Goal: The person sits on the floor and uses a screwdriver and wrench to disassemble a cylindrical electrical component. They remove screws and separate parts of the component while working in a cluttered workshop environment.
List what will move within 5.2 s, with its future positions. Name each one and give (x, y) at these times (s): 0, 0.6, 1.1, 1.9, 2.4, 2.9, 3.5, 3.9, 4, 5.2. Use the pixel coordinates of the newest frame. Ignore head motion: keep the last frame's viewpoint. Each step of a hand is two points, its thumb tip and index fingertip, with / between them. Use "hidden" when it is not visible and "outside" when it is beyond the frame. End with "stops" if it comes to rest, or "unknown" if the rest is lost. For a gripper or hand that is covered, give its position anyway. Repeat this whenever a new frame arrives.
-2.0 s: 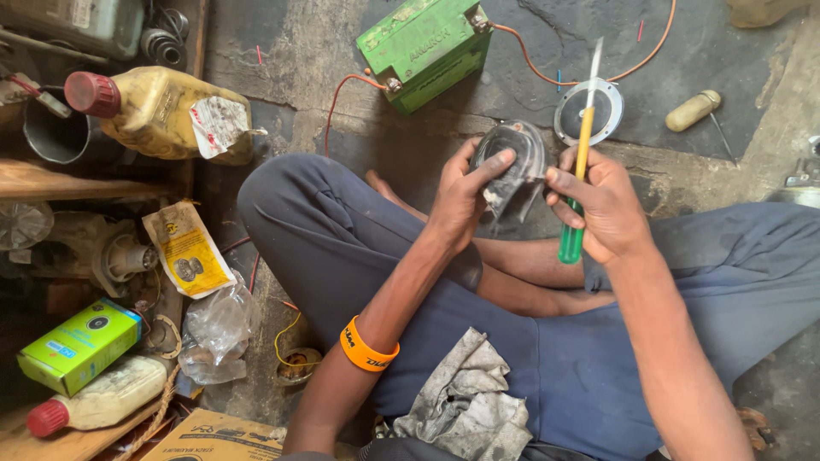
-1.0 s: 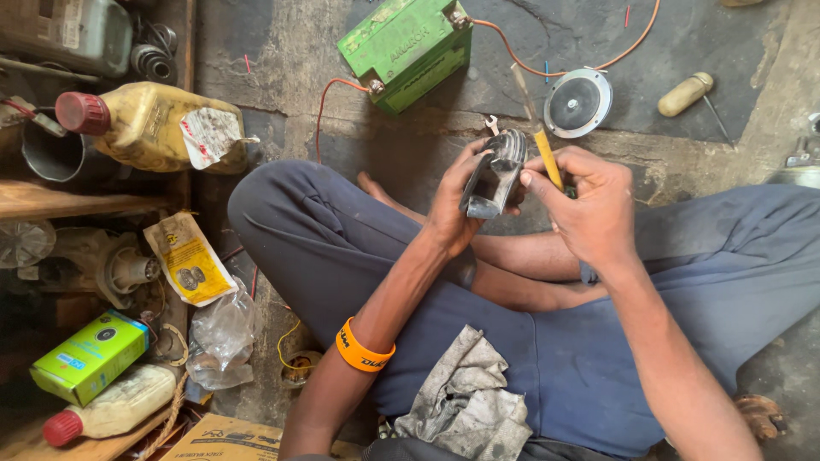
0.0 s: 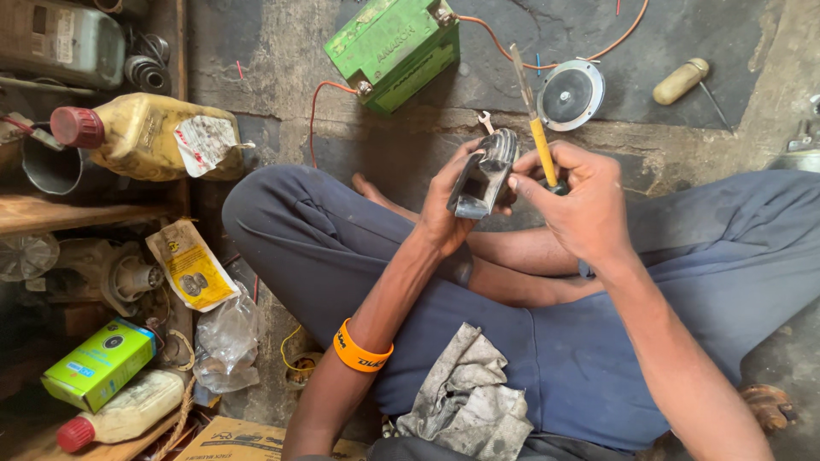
black snail-shaped vehicle horn: (484, 174) (494, 171) (488, 159) (490, 162) (500, 156) (497, 158) (495, 171) (499, 184) (496, 183) (463, 150)
green and yellow screwdriver: (543, 154) (549, 148) (534, 143) (544, 138) (562, 141) (574, 159) (565, 173) (563, 175) (556, 177) (566, 150)
left hand: (470, 153)/(494, 141) (481, 147)/(499, 127) (475, 136)/(492, 124) (475, 136)/(493, 125) (492, 139)/(494, 116) (515, 178)/(474, 107) (506, 186)/(491, 129) (501, 170)/(509, 141) (495, 170)/(508, 146) (462, 150)/(452, 99)
right hand: (514, 183)/(518, 169) (527, 173)/(533, 157) (524, 166)/(521, 150) (522, 163)/(524, 160) (533, 168)/(536, 158) (544, 174)/(548, 163) (540, 183)/(537, 167) (531, 192)/(531, 173) (534, 184)/(530, 170) (570, 167)/(568, 146)

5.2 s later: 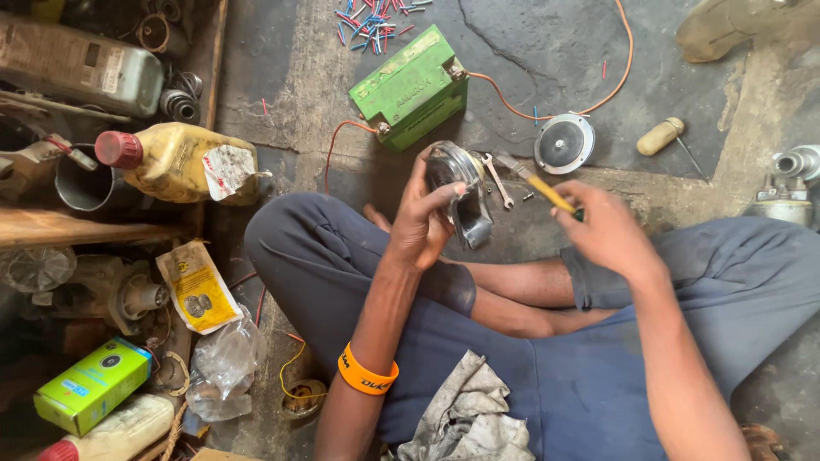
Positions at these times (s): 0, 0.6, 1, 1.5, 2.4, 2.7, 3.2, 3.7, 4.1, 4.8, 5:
black snail-shaped vehicle horn: (459, 190) (494, 204) (477, 196) (445, 176) (461, 189) (488, 201) (499, 206) (496, 202) (505, 212) (514, 225) (515, 225)
green and yellow screwdriver: (550, 193) (528, 177) (630, 187) (575, 216) (536, 135) (557, 152) (531, 173) (519, 176) (527, 175) (642, 213) (613, 290)
small silver open-ended wrench: (497, 181) (497, 181) (497, 181) (497, 181) (523, 180) (533, 180) (524, 186) (517, 187) (527, 193) (521, 173) (524, 173)
left hand: (458, 189)/(449, 145) (499, 212)/(481, 179) (489, 206)/(473, 173) (455, 185)/(432, 158) (462, 199)/(447, 165) (485, 213)/(485, 180) (488, 220)/(497, 184) (491, 225)/(505, 177) (510, 230)/(514, 195) (522, 227)/(508, 208) (524, 228)/(509, 208)
right hand: (554, 209)/(552, 190) (547, 198)/(526, 174) (620, 252)/(623, 179) (577, 252)/(582, 236) (536, 163)/(543, 157) (552, 180)/(555, 164) (547, 187)/(551, 171) (546, 194)/(550, 175) (546, 193)/(550, 175) (656, 274)/(645, 217) (651, 346)/(639, 298)

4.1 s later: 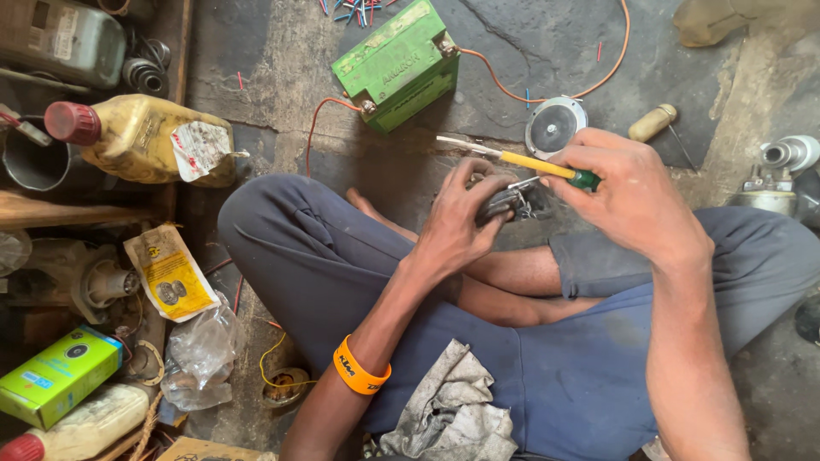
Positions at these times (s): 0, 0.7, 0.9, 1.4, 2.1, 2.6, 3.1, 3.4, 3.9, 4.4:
black snail-shaped vehicle horn: (502, 200) (510, 213) (511, 213) (533, 228) (546, 251) (539, 271) (536, 269) stops
green and yellow screwdriver: (529, 163) (646, 208) (605, 283) (606, 299) (611, 325) (612, 325) (602, 319) (598, 304) (608, 329) (604, 317)
small silver open-ended wrench: (529, 182) (509, 159) (509, 159) (552, 176) (573, 205) (546, 222) (541, 221) (546, 221) (557, 227) (550, 226)
left hand: (506, 219)/(513, 182) (517, 215)/(503, 194) (520, 216)/(505, 195) (540, 239)/(530, 209) (547, 262)/(539, 238) (539, 276)/(524, 255) (534, 271)/(520, 252) (529, 266)/(513, 248) (532, 273)/(516, 250) (529, 274)/(517, 252)
right hand: (548, 182)/(554, 163) (655, 272)/(647, 212) (641, 340)/(631, 292) (649, 338)/(627, 307) (659, 363)/(624, 339) (639, 365)/(628, 329) (621, 362)/(614, 315) (635, 361)/(618, 302) (648, 366)/(623, 334) (626, 355)/(622, 331)

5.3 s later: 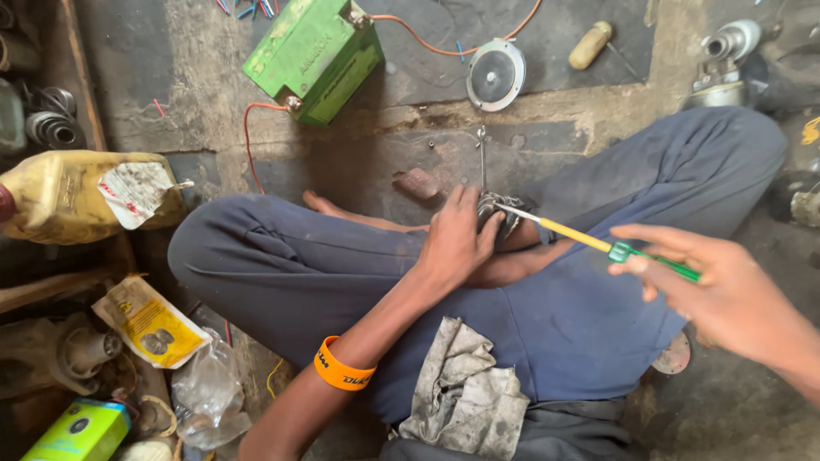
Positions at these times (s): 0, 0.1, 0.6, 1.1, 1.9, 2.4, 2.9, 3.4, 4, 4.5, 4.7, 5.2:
black snail-shaped vehicle horn: (497, 215) (499, 218) (504, 224) (500, 222) (494, 226) (500, 222) (498, 224) (495, 228) (491, 231) (504, 223) (505, 220) (502, 231)
green and yellow screwdriver: (589, 241) (590, 253) (585, 262) (578, 259) (573, 227) (593, 253) (575, 256) (571, 247) (567, 226) (582, 262) (576, 266) (582, 244)
small silver open-ended wrench: (483, 160) (485, 163) (495, 175) (507, 166) (488, 167) (500, 166) (490, 170) (478, 172) (472, 166) (495, 167) (498, 171) (486, 172)
right hand: (628, 267)/(617, 240) (645, 274)/(616, 254) (614, 282)/(599, 263) (614, 271)/(587, 266) (657, 236)/(597, 220) (656, 275)/(619, 252) (601, 293)/(595, 264) (612, 291)/(597, 241) (648, 255)/(592, 215) (631, 286)/(598, 265) (615, 289)/(587, 286) (618, 281)/(611, 243)

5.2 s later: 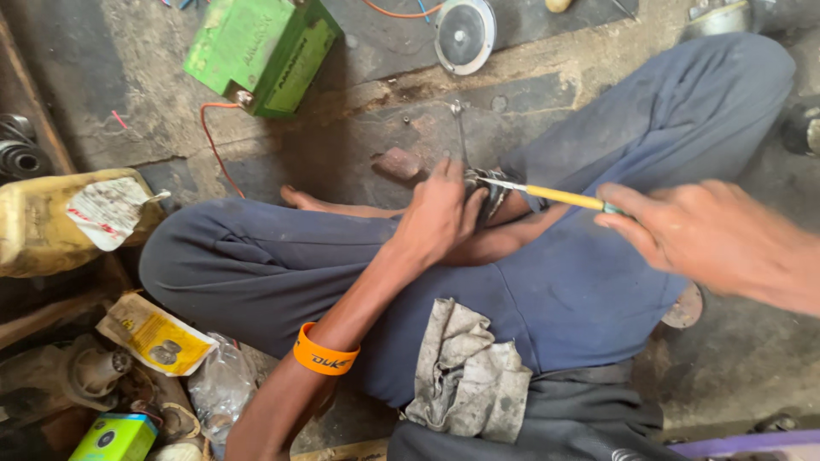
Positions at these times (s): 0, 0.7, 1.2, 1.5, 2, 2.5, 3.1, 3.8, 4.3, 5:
black snail-shaped vehicle horn: (484, 195) (482, 190) (522, 203) (525, 203) (538, 201) (531, 197) (541, 218) (517, 195) stops
green and yellow screwdriver: (569, 197) (562, 189) (573, 111) (556, 120) (589, 113) (571, 92) (601, 98) (635, 253) (558, 257) (539, 259)
small silver open-ended wrench: (460, 133) (463, 127) (546, 175) (585, 169) (615, 158) (606, 165) (632, 176) (639, 282) (621, 256) (621, 256)
left hand: (480, 192)/(459, 166) (479, 188)/(462, 164) (505, 221)/(514, 183) (533, 230)/(525, 172) (534, 230)/(533, 192) (528, 233)/(529, 217) (547, 232)/(530, 201) (517, 201)/(497, 177) stops
right hand: (609, 233)/(601, 191) (613, 222)/(606, 181) (556, 190)/(572, 166) (568, 170)/(576, 155) (614, 161)/(609, 157) (605, 173)/(598, 162) (623, 175)/(630, 175) (705, 314)/(690, 262) (653, 306)/(641, 259) (632, 302)/(629, 263)

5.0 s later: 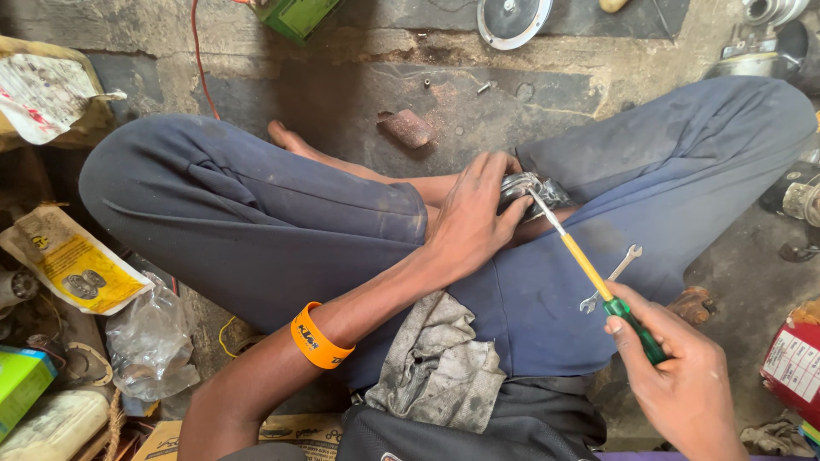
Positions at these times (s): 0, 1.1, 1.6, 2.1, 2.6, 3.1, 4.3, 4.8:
black snail-shaped vehicle horn: (528, 193) (541, 244) (526, 275) (511, 299) (516, 309) (524, 306) (511, 318) (528, 310)
green and yellow screwdriver: (591, 273) (547, 335) (513, 368) stops
small silver open-ended wrench: (612, 278) (612, 278) (612, 278) (657, 275) (568, 313) (569, 301) (579, 342) (604, 322)
left hand: (526, 201)/(513, 172) (518, 259)/(545, 226) (500, 305)/(532, 275) (491, 341)/(527, 298) (501, 340)/(529, 298) (507, 337)/(549, 278) (522, 359)/(527, 334) (528, 344)/(544, 323)
right hand: (613, 323)/(616, 285) (527, 385)/(509, 347) (613, 298)/(612, 297) (646, 278)/(636, 279) (632, 341)/(598, 302) (630, 336)/(595, 296) (611, 361)/(598, 323) (639, 332)/(630, 309)

